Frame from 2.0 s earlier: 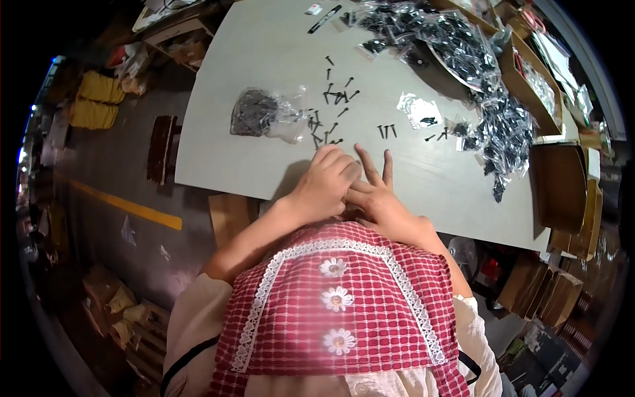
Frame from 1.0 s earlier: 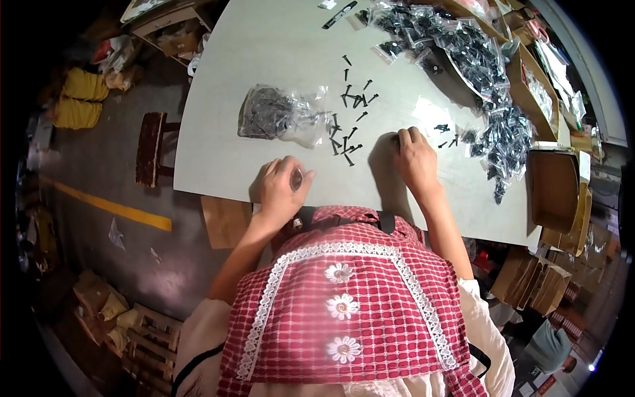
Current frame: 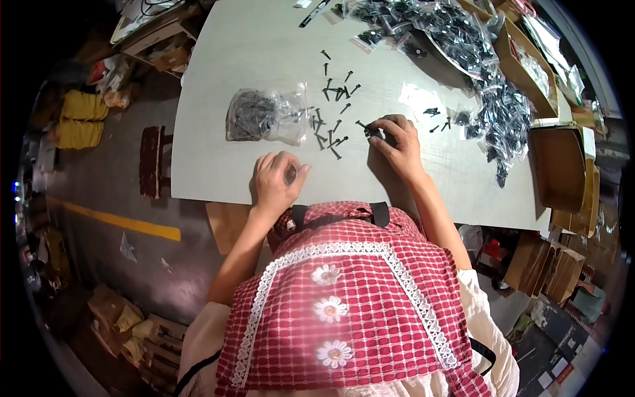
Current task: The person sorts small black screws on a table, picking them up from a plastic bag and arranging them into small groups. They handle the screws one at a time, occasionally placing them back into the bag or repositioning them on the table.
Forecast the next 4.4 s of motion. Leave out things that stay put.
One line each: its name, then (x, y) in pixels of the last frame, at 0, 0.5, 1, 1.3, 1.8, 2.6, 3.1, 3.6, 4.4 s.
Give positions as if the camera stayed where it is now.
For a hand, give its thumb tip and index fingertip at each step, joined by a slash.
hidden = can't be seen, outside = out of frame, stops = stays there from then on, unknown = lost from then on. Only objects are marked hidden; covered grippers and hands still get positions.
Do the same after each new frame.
small empty clear plastic bag: (290, 174) (288, 173) (288, 172) (289, 173) (285, 176) (348, 148) (346, 146) stops
group of three black screws: (368, 131) (365, 134) (358, 136) (357, 136) stops
single black screw: (434, 128) (434, 128) (434, 128) (434, 128) (435, 130) (413, 152) (435, 161) (443, 162) (423, 163)
left hand: (307, 165)/(296, 168) (304, 164)/(294, 167) (303, 163)/(293, 166) (304, 164)/(294, 166) (300, 168)/(291, 169) (353, 144)/(353, 134) stops
right hand: (373, 141)/(375, 125) (380, 143)/(378, 131) (367, 140)/(367, 131) (368, 141)/(366, 130) (437, 140)/(434, 125) (416, 148)/(403, 141) (438, 161)/(427, 147) (445, 163)/(432, 149) (427, 161)/(420, 152)

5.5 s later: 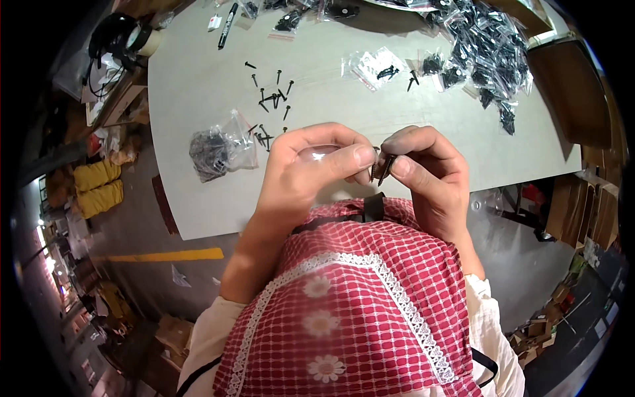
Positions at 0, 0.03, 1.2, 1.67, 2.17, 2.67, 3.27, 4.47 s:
small empty clear plastic bag: (317, 155) (317, 156) (312, 170) (312, 170) (312, 170) (312, 169) (314, 170) (317, 170)
single black screw: (384, 171) (385, 171) (382, 184) (382, 184) (381, 183) (381, 182) hidden (379, 178)
single black screw: (373, 169) (374, 169) (374, 184) (373, 183) (372, 182) stops
left hand: (367, 151)/(374, 157) (366, 154)/(373, 159) (363, 172)/(371, 176) (364, 172)/(370, 175) (362, 172)/(371, 175) (361, 167)/(372, 171) stops
right hand: (397, 164)/(393, 146) (398, 166)/(394, 148) (393, 178)/(386, 165) unknown

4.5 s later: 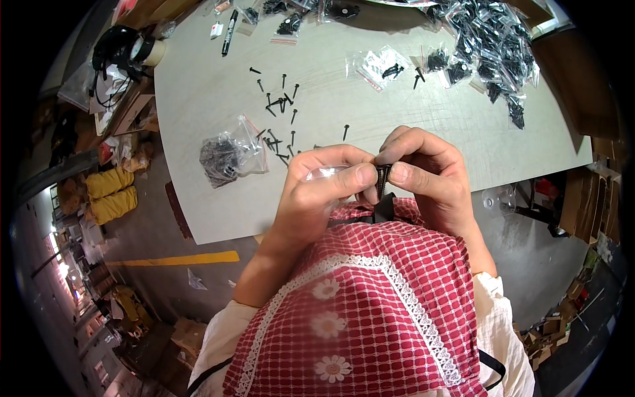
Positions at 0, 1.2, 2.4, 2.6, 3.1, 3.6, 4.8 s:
small empty clear plastic bag: (323, 174) (328, 171) (327, 171) (327, 171) (319, 164) (315, 175) (284, 190)
single black screw: (385, 180) (381, 179) (382, 179) (382, 179) (412, 123) (420, 75) (420, 75)
single black screw: (379, 180) (375, 180) (376, 180) (376, 180) (345, 155) (331, 166) hidden
left hand: (365, 169)/(379, 176) (365, 166)/(373, 176) (367, 164)/(374, 171) (367, 164)/(374, 172) (342, 156)/(344, 163) (330, 168)/(329, 170) (298, 171)/(301, 169)

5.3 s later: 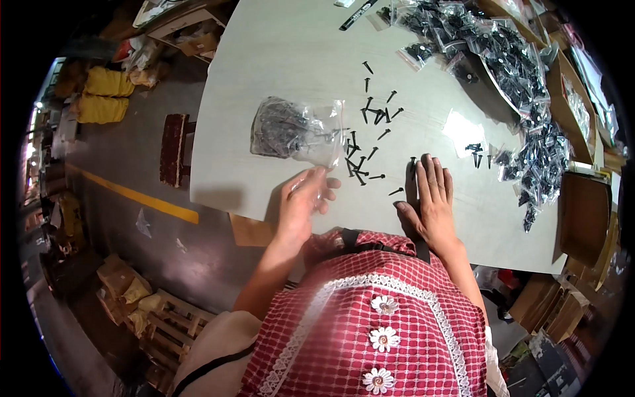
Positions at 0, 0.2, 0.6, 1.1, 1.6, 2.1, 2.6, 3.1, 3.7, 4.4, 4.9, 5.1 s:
clear plastic bag of black screws: (296, 131) (296, 130) (244, 121) (248, 138) (273, 149) (256, 161) (256, 192) (277, 191) (252, 143) (250, 110) (234, 120) (232, 122)
small empty clear plastic bag: (316, 197) (320, 189) (292, 198) (248, 213) (278, 228) (279, 240) (281, 251) (295, 261) (217, 170) (231, 159) (231, 160) (217, 169)
pile of loose black screws: (368, 137) (368, 137) (369, 138) (363, 136) (360, 163) (360, 163) (360, 163) (366, 139) (376, 75) (311, 132) (312, 144) (311, 143)
left hand: (321, 169)/(332, 171) (324, 160)/(334, 164) (212, 146)/(223, 148) (257, 176)/(273, 179) (285, 188)/(302, 192) (277, 193)/(289, 195) (261, 218)/(278, 225) (272, 239)/(279, 237) (205, 137)/(215, 136) (218, 124)/(237, 122) (215, 138)/(233, 132) (205, 150)/(216, 141)
right hand: (399, 203)/(417, 163) (388, 195)/(402, 155) (376, 188)/(392, 145) (366, 172)/(383, 132) (314, 120)/(312, 110) (299, 156)/(273, 140) (334, 166)/(312, 159) (364, 217)/(389, 152) (330, 103)/(361, 59) (309, 161)/(302, 137) (310, 161)/(305, 139) (312, 158)/(306, 134)

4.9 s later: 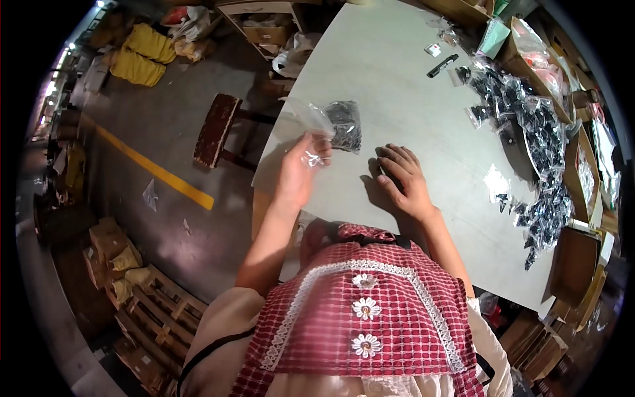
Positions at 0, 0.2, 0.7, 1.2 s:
small empty clear plastic bag: (314, 159) (293, 163) (385, 176) (459, 192)
pile of loose black screws: (382, 165) (383, 164) (396, 160) (394, 163)
left hand: (304, 134)/(321, 134) (287, 142)/(297, 136) (364, 185)/(367, 162) (460, 197)/(464, 157)
right hand: (382, 179)/(381, 159) (386, 177)/(386, 156) (390, 194)/(394, 166) (492, 199)/(498, 186)

